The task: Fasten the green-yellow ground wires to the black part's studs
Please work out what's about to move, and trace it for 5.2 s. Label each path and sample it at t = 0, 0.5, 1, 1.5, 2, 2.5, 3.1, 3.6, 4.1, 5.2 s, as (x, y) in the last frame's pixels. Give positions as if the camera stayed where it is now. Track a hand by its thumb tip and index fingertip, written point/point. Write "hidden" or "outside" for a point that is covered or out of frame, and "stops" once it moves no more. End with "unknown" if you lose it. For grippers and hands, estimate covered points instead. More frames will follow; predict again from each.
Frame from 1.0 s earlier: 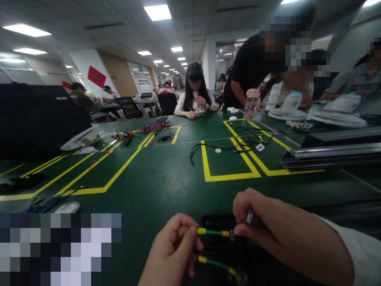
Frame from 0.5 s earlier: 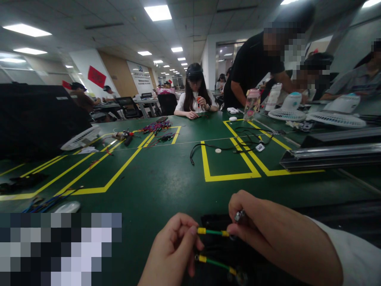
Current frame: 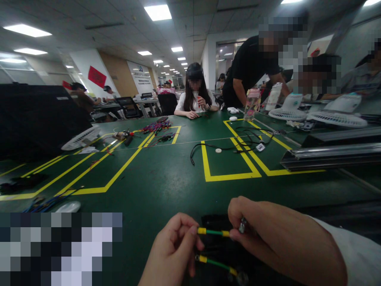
small silver wrench: (242, 227) (249, 227) (249, 228) (248, 216) (244, 218) (247, 228) (251, 216) (241, 213) (240, 220) (238, 208)
right hand: (241, 228)/(241, 232) (248, 225)/(244, 230) (248, 228)/(245, 236) (245, 220)/(244, 220) (242, 222)/(240, 224) (242, 226)/(241, 232) (244, 214)/(244, 217) (240, 217)/(238, 218) (240, 220)/(236, 223) (234, 213)/(235, 213)

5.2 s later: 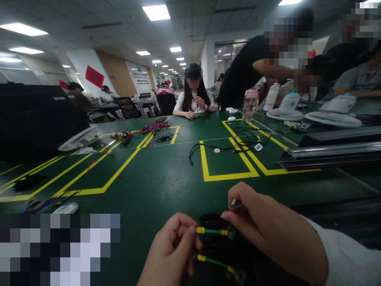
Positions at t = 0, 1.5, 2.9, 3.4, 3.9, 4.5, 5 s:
small silver wrench: (236, 207) (251, 224) (238, 207) (235, 211) (240, 222) (265, 213) (260, 221)
right hand: (232, 211)/(232, 211) (250, 223)/(245, 228) (233, 210)/(235, 211) (234, 214)/(234, 218) (239, 218)/(235, 225) (267, 212)/(257, 212) (263, 222)/(253, 227)

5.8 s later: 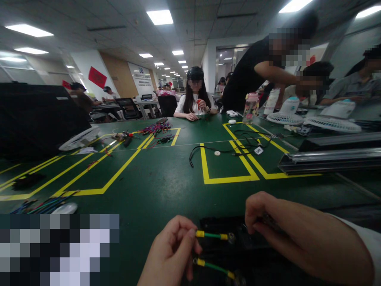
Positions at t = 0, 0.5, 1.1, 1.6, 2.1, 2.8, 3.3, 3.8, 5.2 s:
small silver wrench: (256, 225) (260, 212) (254, 226) (253, 226) (256, 218) (248, 230) (252, 232) (254, 225) (249, 220)
right hand: (265, 224)/(254, 227) (250, 211)/(254, 224) (242, 228)/(246, 236) (245, 227)/(245, 237) (245, 221)/(249, 227) (235, 233)/(246, 240) (239, 229)/(243, 240) (240, 228)/(248, 235) (236, 223)/(243, 230)

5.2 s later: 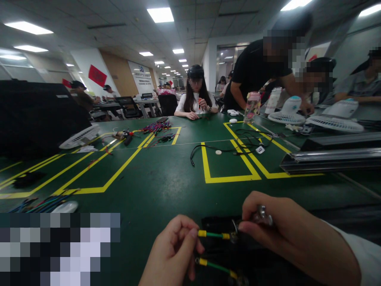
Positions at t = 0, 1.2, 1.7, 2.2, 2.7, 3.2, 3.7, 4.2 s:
small silver wrench: (253, 220) (260, 223) (258, 225) (257, 223) (249, 212) (233, 210) (240, 219) (256, 226)
right hand: (240, 223)/(247, 229) (249, 224)/(254, 230) (249, 225)/(251, 233) (252, 224)/(251, 231) (233, 213)/(253, 227) (223, 213)/(235, 223) (232, 221)/(237, 229) (245, 227)/(251, 233)

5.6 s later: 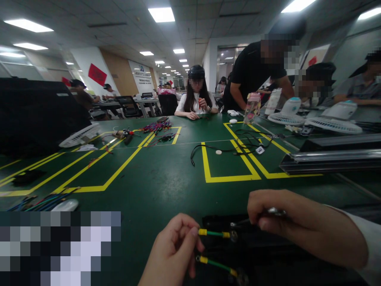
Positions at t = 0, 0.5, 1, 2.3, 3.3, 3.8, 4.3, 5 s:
small silver wrench: (259, 217) (257, 219) (258, 222) (256, 230) (262, 222) (256, 227) (259, 218) (242, 211)
right hand: (255, 219)/(256, 228) (249, 221)/(256, 229) (249, 225)/(253, 233) (247, 236)/(253, 239) (250, 225)/(256, 229) (248, 228)/(250, 233) (255, 223)/(255, 226) (231, 215)/(244, 224)

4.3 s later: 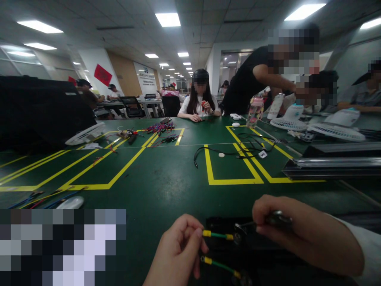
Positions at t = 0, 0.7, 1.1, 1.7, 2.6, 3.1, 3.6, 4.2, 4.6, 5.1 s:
small silver wrench: (265, 221) (248, 212) (250, 219) (265, 211) (242, 204) (251, 218) (263, 226) (260, 229) (266, 230) (251, 211)
right hand: (260, 225)/(260, 228) (237, 216)/(250, 225) (241, 221)/(244, 227) (252, 211)/(263, 216) (230, 206)/(241, 214) (242, 215)/(243, 219) (251, 227)/(256, 231) (252, 230)/(255, 233) (263, 231)/(263, 241) (238, 213)/(252, 225)

